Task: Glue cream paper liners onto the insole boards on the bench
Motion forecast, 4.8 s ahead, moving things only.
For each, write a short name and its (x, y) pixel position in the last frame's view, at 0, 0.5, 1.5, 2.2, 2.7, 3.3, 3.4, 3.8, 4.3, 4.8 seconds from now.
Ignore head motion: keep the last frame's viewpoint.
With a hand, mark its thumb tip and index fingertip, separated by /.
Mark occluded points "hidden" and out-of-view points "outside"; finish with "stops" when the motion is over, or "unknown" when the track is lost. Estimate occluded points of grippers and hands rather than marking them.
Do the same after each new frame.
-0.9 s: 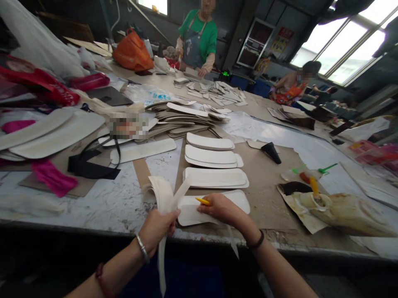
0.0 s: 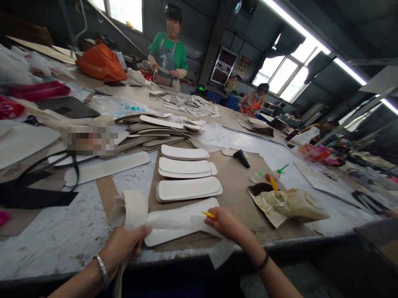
yellow-handled glue brush: (211, 216) (184, 217) (180, 215) (219, 206) (224, 205) (232, 213) (232, 214) (238, 218) (238, 225) (240, 239)
bundle of cream paper liners: (132, 219) (128, 221) (136, 215) (141, 213) (144, 213) (130, 222) (127, 224) (118, 224) (117, 221) (114, 234)
cream paper liner strip: (190, 221) (189, 232) (184, 227) (184, 221) (185, 221) (185, 220) (184, 222) (186, 219) (183, 221) (178, 231)
white insole board: (183, 222) (183, 222) (183, 222) (183, 222) (188, 223) (185, 223) (184, 225) (186, 224) (182, 226) (178, 235)
left hand: (153, 226)/(139, 248) (149, 213)/(144, 230) (155, 223)/(140, 245) (156, 225)/(142, 250) (158, 224)/(142, 248) (151, 226)/(141, 241) (150, 227)/(139, 243) (145, 221)/(138, 227) (144, 224)/(133, 236) (136, 234)/(132, 240)
right hand: (205, 222)/(207, 224) (178, 230)/(180, 232) (181, 225)/(183, 222) (218, 212)/(219, 211) (223, 209)/(222, 209) (220, 210)/(220, 214) (220, 211)/(220, 217) (225, 212)/(227, 222) (221, 218)/(228, 234) (225, 228)/(221, 233)

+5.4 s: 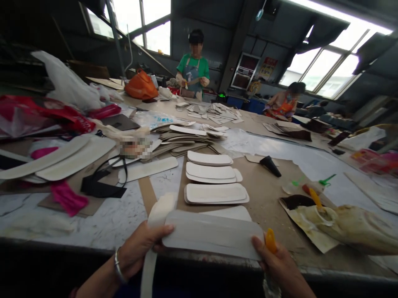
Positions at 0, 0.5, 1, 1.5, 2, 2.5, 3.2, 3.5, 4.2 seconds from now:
yellow-handled glue brush: (271, 247) (266, 232) (254, 188) (261, 221) (217, 227) (213, 230) (248, 235) (242, 241) (237, 230)
bundle of cream paper liners: (157, 219) (161, 212) (172, 180) (166, 211) (169, 219) stops
cream paper liner strip: (213, 233) (208, 223) (213, 192) stops
white insole board: (213, 235) (208, 224) (213, 193) stops
white insole board: (205, 236) (205, 236) (205, 236) (207, 228) stops
left hand: (176, 226)/(176, 225) (179, 217)/(178, 218) (187, 187)/(180, 194) (178, 224)/(168, 233) (182, 231)/(177, 242) (179, 234)/(175, 248) stops
right hand: (251, 237)/(260, 256) (250, 222)/(252, 235) (245, 188)/(247, 194) (253, 215)/(256, 227) (216, 216)/(212, 224) (209, 224)/(212, 228) (242, 231)/(238, 230) (235, 238)/(230, 234) (229, 227)/(230, 229)

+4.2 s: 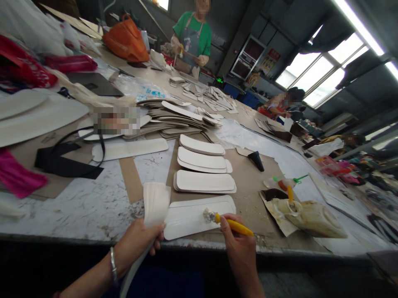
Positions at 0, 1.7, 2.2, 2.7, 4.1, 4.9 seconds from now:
yellow-handled glue brush: (228, 222) hidden (214, 212) (237, 224) (234, 215) (230, 213)
bundle of cream paper liners: (155, 209) hidden hidden (141, 211) (156, 202) (161, 202)
cream paper liner strip: hidden hidden hidden (218, 234) (198, 218) (196, 221)

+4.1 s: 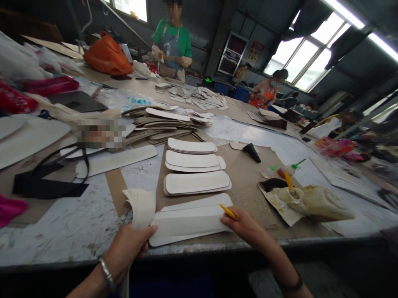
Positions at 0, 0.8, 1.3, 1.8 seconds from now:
yellow-handled glue brush: (229, 213) (226, 211) (242, 213) (251, 236)
bundle of cream paper liners: (142, 212) (149, 211) (144, 214) (133, 223)
white insole board: (190, 227) (190, 227) (193, 230) (195, 234)
cream paper liner strip: (190, 222) (190, 225) (192, 226) (195, 230)
left hand: (158, 225)/(148, 245) (162, 226)/(150, 247) (161, 225)/(150, 247) (154, 231)/(143, 237)
right hand: (222, 218)/(224, 222) (226, 216)/(227, 217) (234, 213)/(234, 221) (238, 219)/(238, 226)

